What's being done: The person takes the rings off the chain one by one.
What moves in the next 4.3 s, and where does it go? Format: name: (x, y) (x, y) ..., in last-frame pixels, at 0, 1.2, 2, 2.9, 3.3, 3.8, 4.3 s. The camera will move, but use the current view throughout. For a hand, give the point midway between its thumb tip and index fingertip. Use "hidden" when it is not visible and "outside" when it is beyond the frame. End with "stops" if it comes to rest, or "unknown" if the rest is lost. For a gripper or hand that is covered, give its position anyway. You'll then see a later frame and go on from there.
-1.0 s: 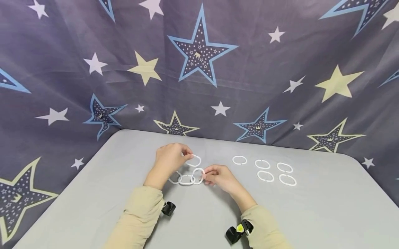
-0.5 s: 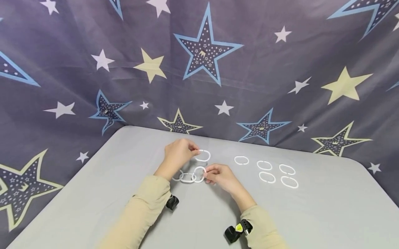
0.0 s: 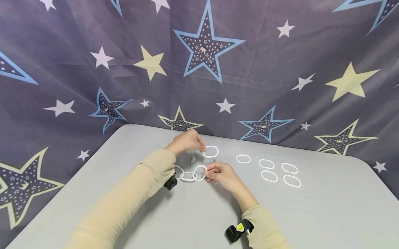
white plastic ring: (210, 151) (222, 156) stops
left hand: (202, 149) (213, 153) (200, 143) (190, 171) (187, 181) (187, 183) (185, 179)

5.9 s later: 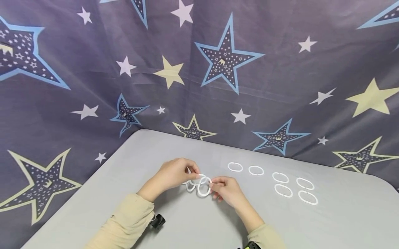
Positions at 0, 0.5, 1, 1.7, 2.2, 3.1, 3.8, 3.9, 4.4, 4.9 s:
white plastic ring: (204, 187) (205, 187) (207, 185) (217, 180) (228, 177) (251, 179) (259, 183) stops
right hand: (206, 183) (206, 184) (209, 183) (219, 180) (230, 174) (246, 172) (252, 175) stops

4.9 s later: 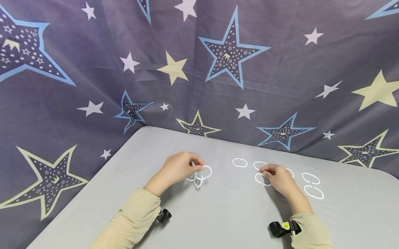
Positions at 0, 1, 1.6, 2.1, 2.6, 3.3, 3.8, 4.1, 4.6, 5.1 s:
white plastic ring: (203, 172) (202, 169) (202, 169) (202, 168) (200, 167) (200, 166) (199, 166) (198, 166) (196, 167) (194, 167)
left hand: (201, 167) (199, 165) (199, 165) (199, 164) (197, 162) (197, 161) (196, 161) (195, 161) (193, 161) (191, 162)
right hand: (257, 171) (232, 169) (212, 174) (206, 178) (201, 177) stops

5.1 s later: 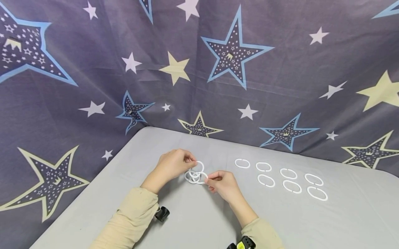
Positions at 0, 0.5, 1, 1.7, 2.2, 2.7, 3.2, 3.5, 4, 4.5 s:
white plastic ring: (196, 168) (195, 167) (194, 166) (197, 162) (201, 161) (211, 159) (219, 155) (223, 157) stops
left hand: (194, 162) (192, 162) (190, 160) (193, 155) (197, 155) (207, 155) (217, 152) (220, 154) (222, 153) (218, 150)

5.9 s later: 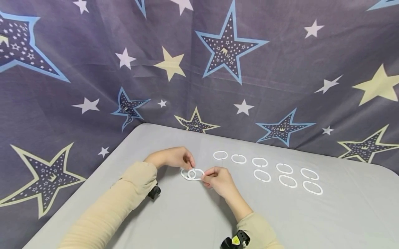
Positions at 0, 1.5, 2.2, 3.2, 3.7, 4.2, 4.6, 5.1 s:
white plastic ring: (196, 174) (197, 173) (198, 172) (203, 166) (202, 168) (207, 163) (215, 163) (229, 161)
white plastic ring: (188, 174) (192, 172) (197, 164) (196, 158) (195, 155) stops
left hand: (188, 169) (190, 167) (194, 159) (192, 154) (190, 152) (189, 150) stops
right hand: (198, 177) (199, 176) (199, 174) (201, 168) (202, 169) (208, 164) (217, 162) (231, 161)

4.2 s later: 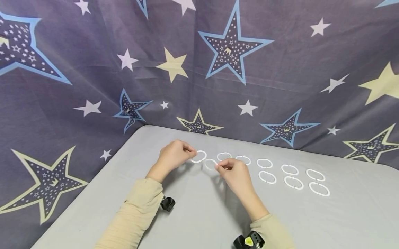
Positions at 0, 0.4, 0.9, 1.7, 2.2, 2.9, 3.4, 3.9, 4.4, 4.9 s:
white plastic ring: (211, 165) (219, 165) (234, 162) (243, 168) (243, 169) stops
white plastic ring: (198, 156) (198, 156) (197, 156) (197, 155) (199, 155) (200, 156) (204, 160) (209, 164) (217, 164) (222, 167)
left hand: (193, 152) (192, 151) (192, 151) (193, 150) (195, 150) (195, 152) (199, 155) (206, 158) (214, 159) (220, 161)
right hand: (212, 166) (221, 164) (235, 163) (247, 171) (249, 173) (248, 173) (249, 174) (250, 170) (249, 167) (247, 165)

